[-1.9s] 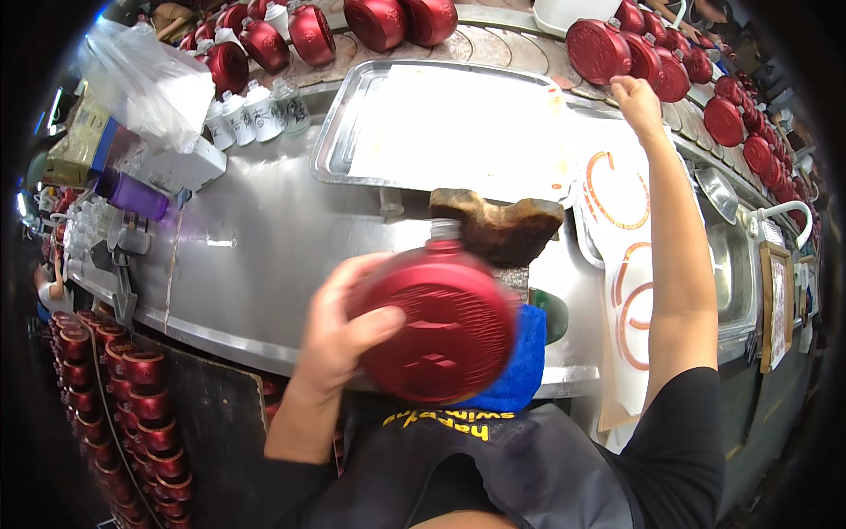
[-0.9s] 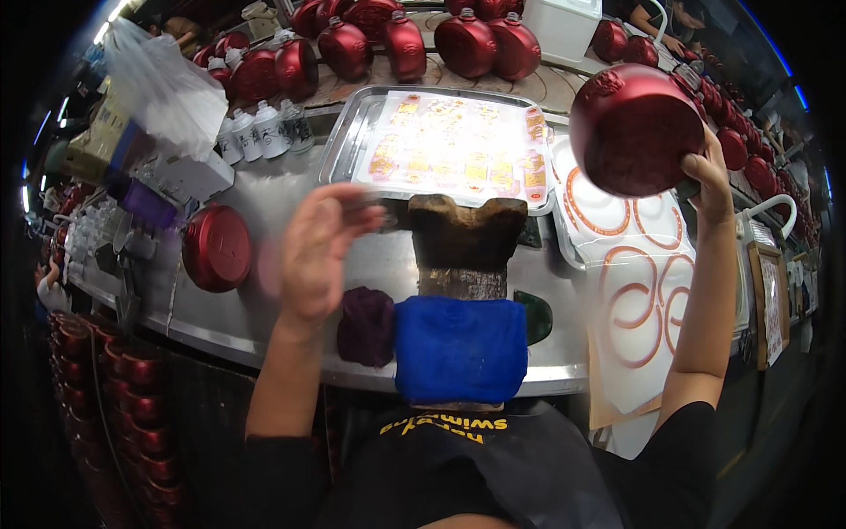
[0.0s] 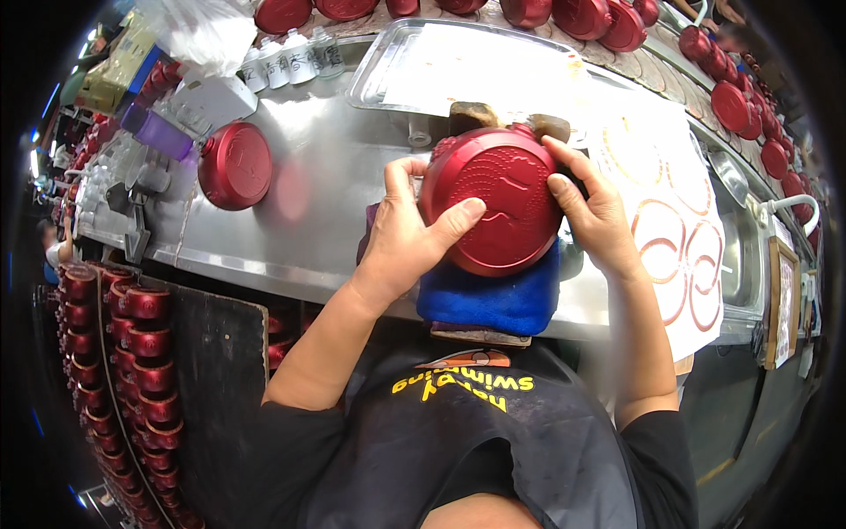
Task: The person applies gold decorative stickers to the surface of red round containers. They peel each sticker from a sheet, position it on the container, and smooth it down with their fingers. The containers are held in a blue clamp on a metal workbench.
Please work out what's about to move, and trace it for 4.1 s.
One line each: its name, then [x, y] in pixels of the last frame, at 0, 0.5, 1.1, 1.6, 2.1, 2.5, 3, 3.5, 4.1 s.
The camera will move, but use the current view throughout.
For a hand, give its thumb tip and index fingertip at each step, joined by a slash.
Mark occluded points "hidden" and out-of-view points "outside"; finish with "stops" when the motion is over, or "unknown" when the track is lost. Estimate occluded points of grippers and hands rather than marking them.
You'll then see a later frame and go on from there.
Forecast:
gold character sticker: [576, 69] [578, 68] [638, 133] [603, 187] [509, 215] stops
left hand: [472, 205]/[426, 160] [474, 216]/[441, 179] [480, 209]/[448, 171] [476, 187]/[462, 167] [507, 243]/[440, 147] [505, 254]/[440, 160] [502, 250]/[441, 159] [495, 215]/[445, 152] [512, 169]/[474, 145]
right hand: [551, 178]/[542, 142] [576, 57]/[587, 71] [641, 122]/[647, 120] [629, 170]/[634, 162] [524, 188]/[534, 177] [527, 187]/[539, 182] [518, 189]/[530, 177] [555, 164]/[561, 137] [541, 186]/[549, 155]

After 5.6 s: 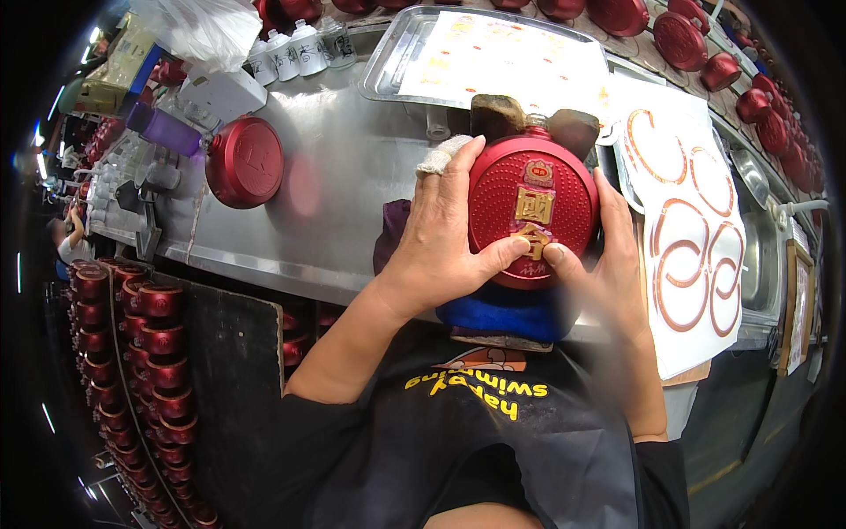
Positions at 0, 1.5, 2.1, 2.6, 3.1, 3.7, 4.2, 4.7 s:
green plastic scraper: hidden hidden [625, 221] [523, 298] [552, 161] [592, 253] stops
left hand: [522, 247]/[475, 139] [536, 165]/[495, 136] [537, 211]/[503, 149] [494, 293]/[467, 200] [507, 294]/[446, 190] [515, 297]/[529, 242] [475, 318]/[490, 291] [486, 314]/[496, 256]
right hand: [542, 247]/[596, 174] [542, 246]/[597, 175] [586, 230]/[619, 172] [541, 306]/[542, 300] [547, 186]/[555, 181] [707, 201]/[696, 185] [732, 205]/[737, 222] [741, 181]/[739, 189]

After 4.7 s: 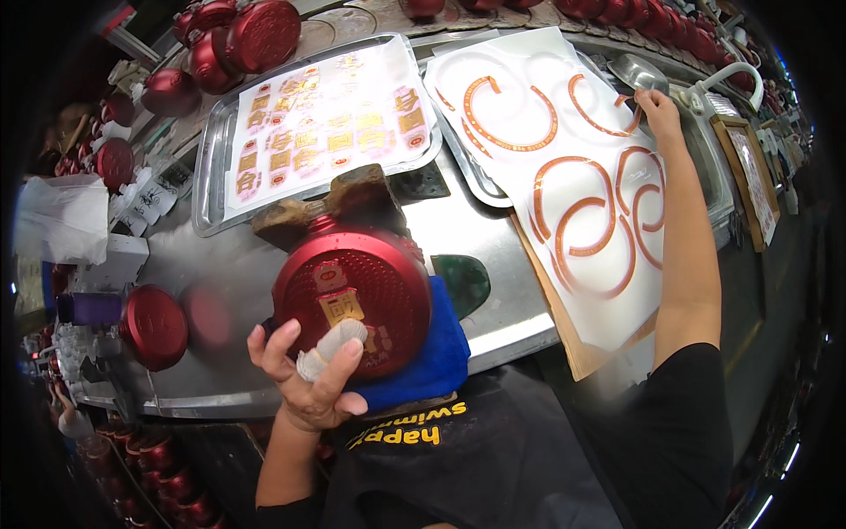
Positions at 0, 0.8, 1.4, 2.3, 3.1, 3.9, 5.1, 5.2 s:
curved orange-gold strip sticker: [595, 119] [397, 242] [424, 299] [332, 235] [339, 237] [345, 235] [519, 136] [526, 131]
left hand: [367, 402]/[357, 343] [404, 393]/[409, 351] [361, 335]/[369, 310] [289, 267]/[283, 280] [340, 291]/[317, 242] [344, 292]/[323, 239] [316, 286]/[311, 277] [306, 289]/[302, 283]
right hand: [632, 89]/[633, 98] [561, 105]/[573, 117] [422, 329]/[433, 312] [372, 220]/[389, 216] [381, 222]/[394, 220] [377, 224]/[390, 218] [536, 76]/[548, 80] [537, 85]/[550, 86]

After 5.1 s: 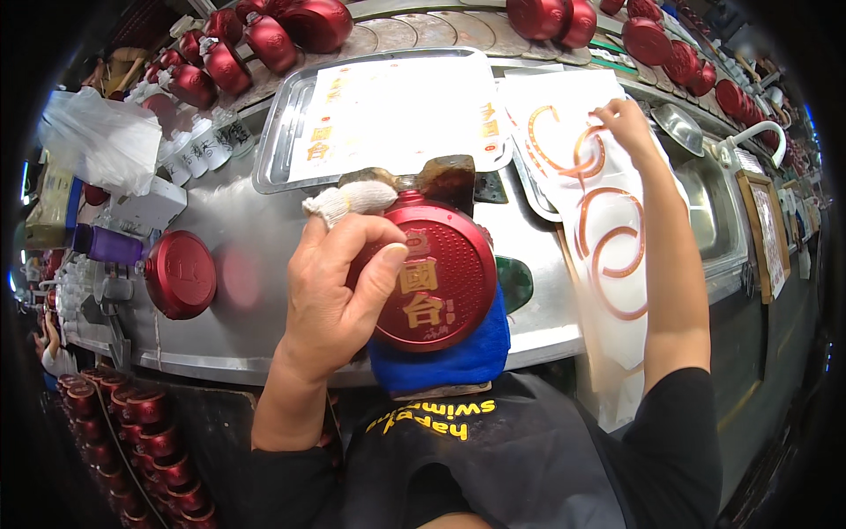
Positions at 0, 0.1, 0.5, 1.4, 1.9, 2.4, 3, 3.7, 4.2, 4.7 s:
curved orange-gold strip sticker: [586, 159] [583, 158] [584, 133] [409, 210] [418, 211] [416, 211] [416, 212] [398, 219] [388, 226] [390, 228]
left hand: [400, 248]/[395, 240] [388, 249]/[384, 244] [502, 193]/[479, 159] [383, 214]/[368, 222] [389, 212]/[373, 217] [393, 211]/[377, 216] [392, 214]/[374, 217] [384, 215]/[360, 228] [389, 260]/[364, 232] [371, 264]/[372, 224]
right hand: [590, 112]/[600, 118] [588, 121]/[598, 123] [597, 119]/[614, 119] [449, 203]/[469, 202] [467, 207]/[454, 190] [463, 240]/[440, 206] [458, 240]/[438, 206] [444, 243]/[411, 211] [446, 240]/[412, 206] [448, 240]/[416, 205]

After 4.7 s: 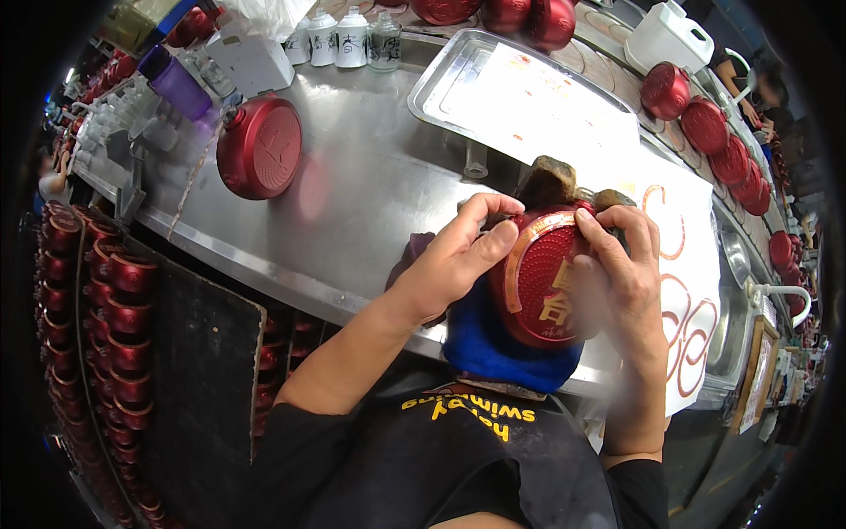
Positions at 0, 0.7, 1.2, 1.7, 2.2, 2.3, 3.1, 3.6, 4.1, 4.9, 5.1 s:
curved orange-gold strip sticker: [545, 222] [539, 227] [538, 228] [537, 230] [543, 227] [545, 224] [535, 228] [587, 225] [602, 245] [606, 253] [614, 257]
left hand: [521, 245]/[518, 209] [522, 274]/[524, 206] [522, 294]/[524, 203] [516, 305]/[518, 204] [527, 241]/[532, 202] [528, 235]/[534, 202] [513, 326]/[504, 222] [558, 292]/[566, 216] [592, 288]/[588, 222] [589, 292]/[599, 223] [592, 292]/[597, 224]
right hand: [583, 258]/[582, 218] [569, 265]/[564, 216] [569, 265]/[567, 216] [569, 265]/[566, 217] [567, 267]/[567, 217] [568, 267]/[567, 217] [571, 262]/[572, 210] [597, 283]/[605, 241] [598, 301]/[614, 264] [597, 336]/[609, 329] [595, 318]/[611, 305]

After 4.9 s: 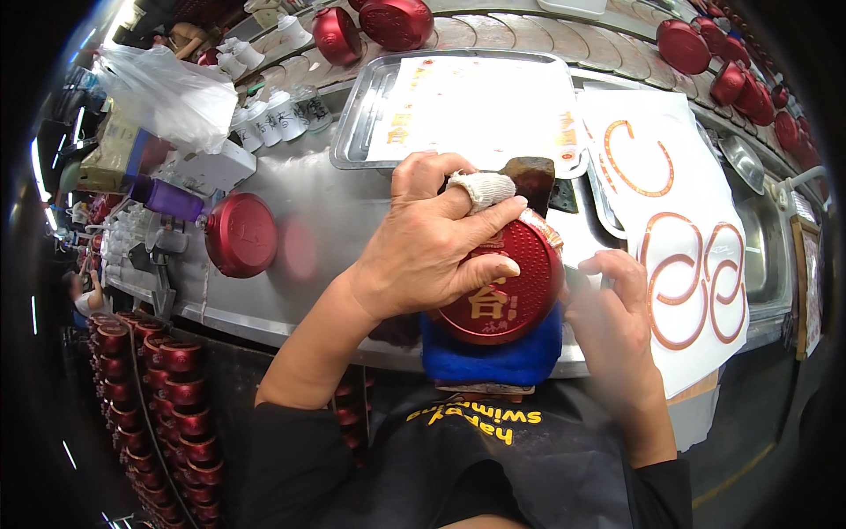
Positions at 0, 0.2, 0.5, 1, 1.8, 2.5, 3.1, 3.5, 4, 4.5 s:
curved orange-gold strip sticker: [539, 225] [542, 227] [543, 227] [542, 230] [534, 222] [552, 250] [550, 247] [551, 252] [551, 236] [499, 206]
left hand: [519, 275]/[516, 198] [522, 274]/[515, 200] [520, 272]/[514, 200] [522, 274]/[521, 203] [512, 277]/[514, 203] [533, 305]/[542, 236] [537, 293]/[538, 230] [536, 293]/[547, 234] [543, 306]/[558, 249] [533, 359]/[523, 314]
right hand: [568, 314]/[578, 303] [565, 295]/[577, 275] [577, 289]/[582, 282] [581, 307]/[587, 300] [561, 293]/[552, 245] [565, 312]/[573, 290] [572, 301]/[559, 260] [571, 300]/[566, 255] [560, 347]/[566, 325] [593, 298]/[568, 253]

